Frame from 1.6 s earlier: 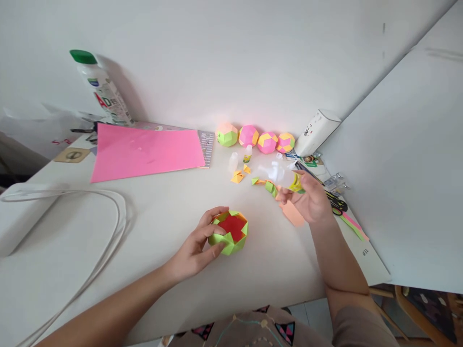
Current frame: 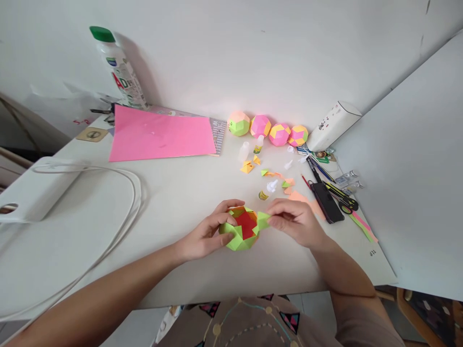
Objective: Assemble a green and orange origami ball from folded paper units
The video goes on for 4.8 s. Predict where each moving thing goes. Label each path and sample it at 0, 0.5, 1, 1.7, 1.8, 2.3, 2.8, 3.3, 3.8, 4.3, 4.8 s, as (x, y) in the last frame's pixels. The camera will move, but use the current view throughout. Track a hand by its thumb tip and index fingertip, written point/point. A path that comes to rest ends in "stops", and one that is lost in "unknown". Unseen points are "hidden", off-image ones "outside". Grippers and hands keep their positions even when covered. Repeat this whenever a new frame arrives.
green folded paper unit: (263, 220) (250, 225) (250, 226) (248, 223) (248, 223) (248, 224) (245, 227) (243, 230) (243, 233) stops
right hand: (268, 221)/(268, 220) (251, 224)/(255, 221) (252, 221)/(252, 221) (254, 221)/(250, 220) (253, 221)/(249, 220) (253, 221)/(250, 220) (251, 223)/(249, 223) (248, 227)/(245, 227) (248, 231)/(243, 232) stops

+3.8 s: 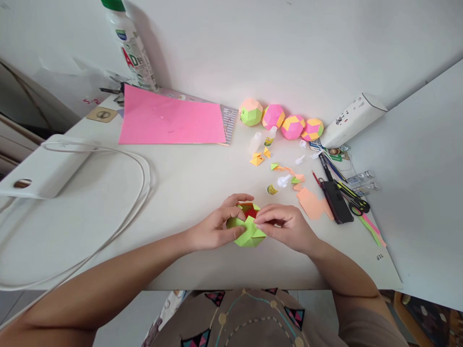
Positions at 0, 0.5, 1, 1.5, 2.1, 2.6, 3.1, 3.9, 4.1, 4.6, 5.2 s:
green and orange origami ball: (247, 226) (246, 226) (247, 226) (248, 223) (251, 227) (253, 218) (252, 216) (252, 232) (252, 232) (250, 227) (249, 228)
clear glue bottle with yellow label: (278, 185) (278, 185) (278, 185) (278, 185) (278, 185) (278, 185) (278, 185) (278, 185) (278, 185) (278, 186) (281, 211)
green folded paper unit: (253, 227) (253, 230) (252, 230) (253, 223) (254, 233) (261, 218) (259, 206) (245, 219) (244, 221) (240, 211) (239, 210)
left hand: (248, 227)/(242, 230) (248, 226)/(242, 230) (248, 220)/(242, 226) (247, 231)/(250, 202) (254, 255)/(259, 202) (252, 243)/(250, 192) (254, 236)/(249, 198) (251, 226)/(247, 221) (250, 225)/(244, 225) (247, 216)/(245, 211) (247, 216)/(246, 213)
right hand: (258, 226)/(253, 227) (256, 228)/(253, 229) (255, 227)/(254, 229) (256, 222)/(255, 223) (255, 228)/(255, 228) (260, 212)/(258, 209) (267, 216)/(261, 200) (252, 224)/(247, 207) (274, 205)/(270, 199) (272, 194)/(274, 183) (281, 222)/(270, 201)

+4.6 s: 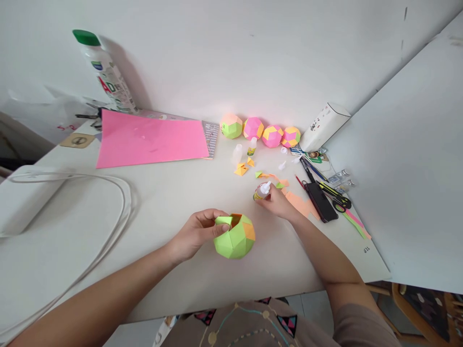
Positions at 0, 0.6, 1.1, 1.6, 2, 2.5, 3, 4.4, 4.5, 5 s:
clear glue bottle with yellow label: (262, 192) (261, 216) (260, 216) (260, 218) (261, 216) (259, 215) (260, 215) (261, 221) (262, 221) (266, 226)
right hand: (257, 201)/(259, 190) (264, 228)/(252, 208) (260, 226)/(251, 207) (259, 227)/(253, 208) (259, 221)/(250, 211) (264, 223)/(249, 216) (267, 218)/(249, 223) (261, 223)/(253, 230) (262, 222)/(253, 228) (271, 231)/(262, 223)

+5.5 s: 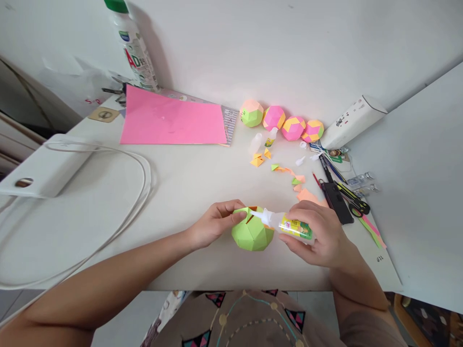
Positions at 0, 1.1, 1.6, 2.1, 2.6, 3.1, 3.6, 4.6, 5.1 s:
clear glue bottle with yellow label: (289, 225) (285, 233) (285, 232) (291, 223) (287, 179) (281, 183) stops
green folded paper unit: (242, 211) (242, 214) (242, 214) (243, 215) (248, 222) hidden hidden hidden hidden
left hand: (249, 211)/(250, 220) (251, 215)/(250, 223) (250, 215)/(250, 223) (250, 215)/(251, 223) (246, 213)/(252, 220) (240, 200)/(255, 198) (235, 196)/(254, 199) (247, 228)/(262, 211) (251, 259)/(261, 210)
right hand: (281, 234)/(287, 221) (275, 243)/(281, 230) (274, 240)/(283, 227) (283, 230)/(291, 218) (279, 184)/(280, 176) (282, 194)/(285, 187) (269, 239)/(270, 202) (272, 253)/(271, 228) (273, 219)/(272, 228)

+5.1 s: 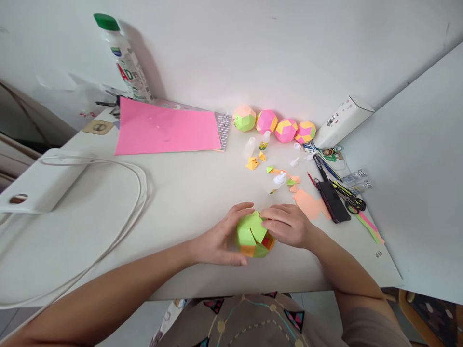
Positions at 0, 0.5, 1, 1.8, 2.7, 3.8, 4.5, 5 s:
green and orange origami ball: (255, 235) (252, 238) (251, 239) (253, 254) (253, 265) (253, 263) (250, 246) (248, 241)
left hand: (248, 262)/(257, 212) (253, 267)/(257, 211) (254, 266)/(256, 209) (244, 275)/(264, 220) (233, 282)/(263, 236) (236, 288)/(263, 235) (247, 276)/(262, 220) (247, 273)/(258, 211)
right hand: (268, 220)/(268, 230) (266, 228)/(259, 231) (264, 228)/(256, 232) (262, 231)/(253, 234) (260, 236)/(254, 236) (262, 237)/(257, 242) (267, 233)/(261, 240) (263, 235)/(257, 239)

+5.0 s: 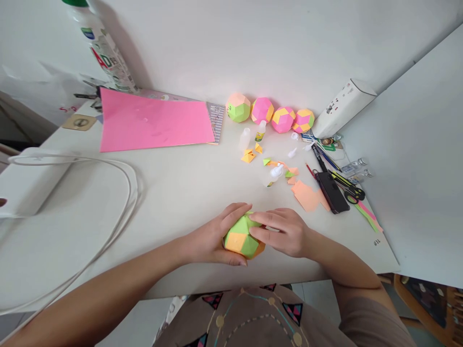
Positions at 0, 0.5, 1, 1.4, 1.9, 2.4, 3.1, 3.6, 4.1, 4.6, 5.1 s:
green and orange origami ball: (245, 237) (244, 226) (244, 216) (245, 220) (243, 217) (243, 215) (245, 214) (245, 219) (246, 216) (245, 213) (242, 214)
left hand: (245, 268)/(255, 205) (246, 253)/(247, 197) (246, 230)/(249, 202) (244, 232)/(252, 207) (245, 232)/(244, 200) (245, 229)/(245, 200) (244, 243)/(234, 188) (238, 235)/(240, 190) (240, 235)/(237, 190) (245, 241)/(237, 191) (245, 236)/(238, 209)
right hand: (260, 230)/(254, 235) (256, 223)/(251, 229) (251, 213)/(252, 201) (248, 219)/(251, 207) (250, 217)/(252, 205) (248, 221)/(250, 207) (247, 227)/(243, 208) (273, 205)/(267, 201) (253, 222)/(253, 220) (248, 229)/(249, 228) (250, 230)/(248, 230)

